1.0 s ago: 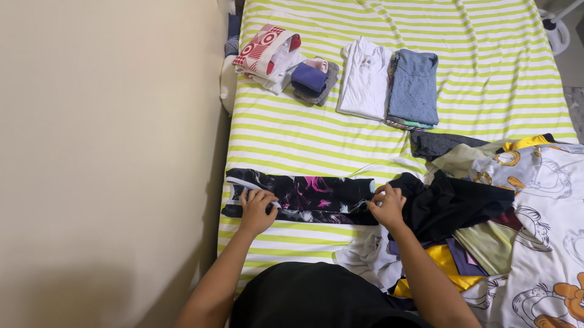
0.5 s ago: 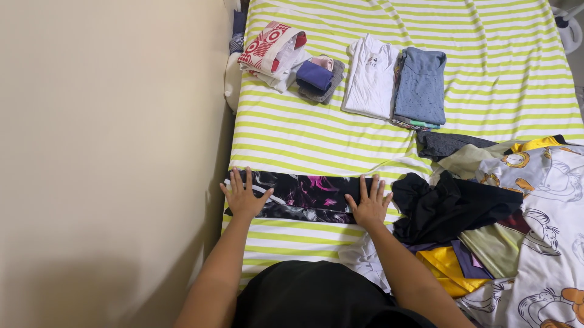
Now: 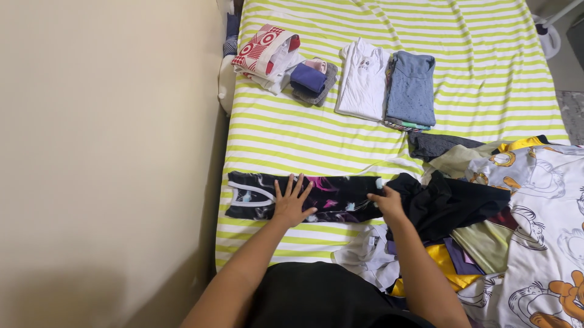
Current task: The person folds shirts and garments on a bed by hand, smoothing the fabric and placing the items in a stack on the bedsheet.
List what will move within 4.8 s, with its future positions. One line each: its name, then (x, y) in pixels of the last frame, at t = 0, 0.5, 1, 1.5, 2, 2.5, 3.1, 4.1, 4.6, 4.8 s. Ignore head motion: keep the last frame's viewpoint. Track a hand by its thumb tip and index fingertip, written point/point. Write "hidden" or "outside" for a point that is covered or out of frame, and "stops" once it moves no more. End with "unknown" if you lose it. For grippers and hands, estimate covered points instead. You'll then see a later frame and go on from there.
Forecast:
black Lakers jersey: (308, 198) (310, 197) (291, 197) (291, 190) (339, 153) (380, 125) (400, 90) (410, 103) stops
Garfield print T-shirt: (540, 232) (540, 232) (540, 232) (540, 232) (540, 232) (540, 232) (540, 232) (540, 232) (573, 281) (483, 274)
left hand: (316, 209)/(312, 179) (276, 178)/(289, 173) (266, 196)/(257, 177) (278, 186)/(283, 191) (315, 144)/(333, 139) (363, 113)/(377, 115) (380, 115)/(369, 103) (312, 195)/(313, 179) (343, 219)/(345, 197) (394, 280)/(414, 250)
right hand: (367, 195)/(370, 189) (345, 180)/(351, 160) (329, 186)/(331, 179) (306, 188)/(306, 181) (335, 207)/(346, 199) (382, 150)/(391, 145) (407, 115)/(404, 117) (507, 215)/(517, 211) (558, 238)/(562, 229) (436, 277)/(434, 258)

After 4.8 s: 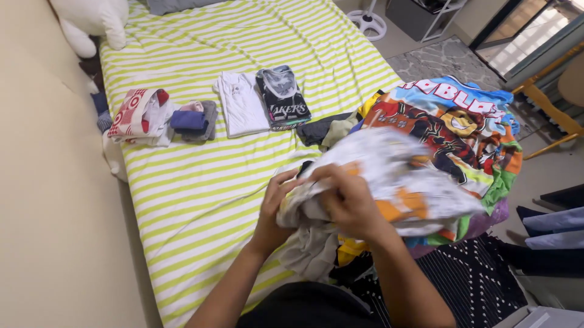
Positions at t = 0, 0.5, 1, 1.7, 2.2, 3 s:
Garfield print T-shirt: (383, 187) (219, 261) (229, 236) (224, 203) (223, 195) (237, 252)
left hand: (307, 216)/(301, 182) (139, 297)/(142, 263) (100, 200)/(103, 181) (186, 292)/(168, 297) (170, 288)/(173, 287) outside
right hand: (324, 194)/(315, 180) (339, 198)/(329, 192) (292, 124)/(293, 116) (288, 238)/(296, 228) (305, 183)/(305, 186) (395, 181)/(394, 173)

